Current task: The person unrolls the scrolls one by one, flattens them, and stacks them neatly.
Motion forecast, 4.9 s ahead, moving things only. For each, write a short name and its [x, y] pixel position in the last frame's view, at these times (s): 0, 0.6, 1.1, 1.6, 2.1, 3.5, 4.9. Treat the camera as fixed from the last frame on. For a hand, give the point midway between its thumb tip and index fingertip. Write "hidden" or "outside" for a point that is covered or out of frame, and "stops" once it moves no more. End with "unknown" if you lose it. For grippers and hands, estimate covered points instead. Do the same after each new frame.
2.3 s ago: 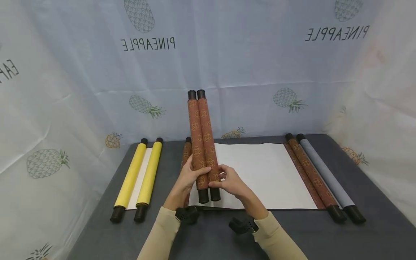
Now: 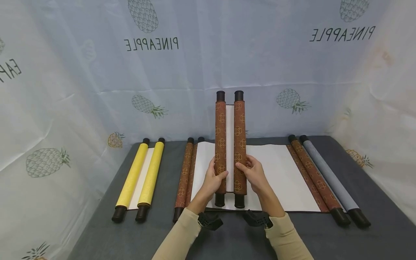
left hand: [223, 164] [222, 162] [224, 163] [223, 165] [219, 166] [217, 162] [207, 160]
right hand: [240, 160] [244, 156] [238, 159] [241, 160] [244, 157] [246, 159] [254, 159]

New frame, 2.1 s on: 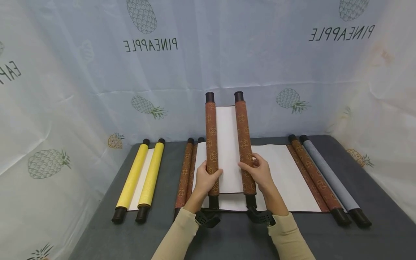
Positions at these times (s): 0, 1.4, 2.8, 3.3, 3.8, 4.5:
left hand: [219, 167] [217, 163] [206, 160] [206, 160] [205, 160] [201, 159]
right hand: [244, 158] [246, 159] [254, 159] [255, 159] [253, 159] [258, 160]

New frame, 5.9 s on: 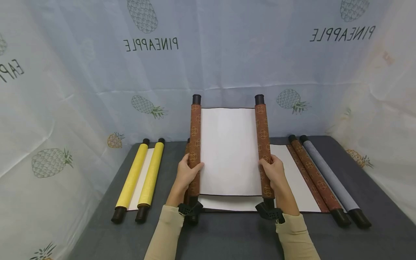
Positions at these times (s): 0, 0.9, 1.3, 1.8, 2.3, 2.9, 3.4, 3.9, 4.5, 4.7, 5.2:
left hand: [197, 158] [199, 157] [197, 157] [196, 157] [194, 158] [193, 157] [192, 157] [191, 157] [189, 157] stops
right hand: [263, 159] [262, 158] [265, 160] [270, 159] [269, 158] [273, 157] [272, 158] [274, 158] [274, 158] [274, 158] [277, 156]

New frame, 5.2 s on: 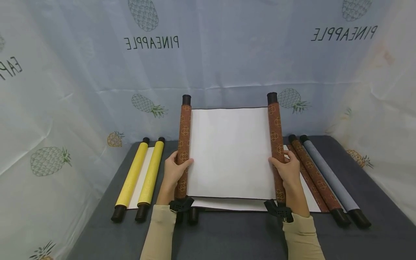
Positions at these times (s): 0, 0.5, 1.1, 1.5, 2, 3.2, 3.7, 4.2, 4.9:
left hand: [187, 156] [184, 154] [184, 155] [187, 155] [189, 156] [184, 155] [179, 154] [177, 155] [175, 150]
right hand: [277, 155] [277, 156] [280, 156] [282, 157] [283, 158] [279, 157] [282, 156] [280, 157] [287, 153]

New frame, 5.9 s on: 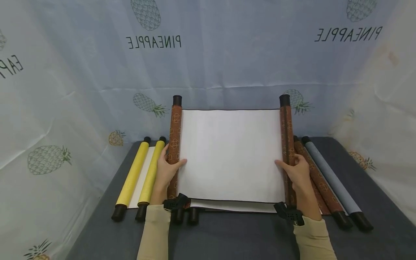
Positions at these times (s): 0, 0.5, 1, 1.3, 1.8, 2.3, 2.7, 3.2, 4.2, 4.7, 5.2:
left hand: [175, 152] [173, 153] [174, 155] [173, 154] [169, 150] [174, 152] [170, 156] [169, 156] [167, 153] [166, 155] [165, 156]
right hand: [289, 158] [293, 157] [293, 157] [295, 157] [297, 158] [300, 162] [300, 161] [301, 158] [304, 159] [307, 159] [309, 159]

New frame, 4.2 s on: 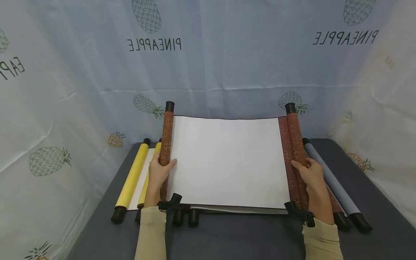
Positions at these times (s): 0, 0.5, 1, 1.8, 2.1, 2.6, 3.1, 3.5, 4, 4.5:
brown patterned scroll: [229, 161] [230, 161] [231, 160] [231, 161] [231, 162] [232, 162] [234, 162] [236, 162] [236, 163] [236, 167]
left hand: [167, 154] [166, 156] [165, 157] [161, 155] [160, 153] [160, 149] [165, 154] [163, 152] [159, 151] [165, 158]
right hand: [303, 160] [305, 160] [308, 160] [309, 161] [310, 160] [312, 161] [317, 160] [321, 162] [318, 162] [314, 163]

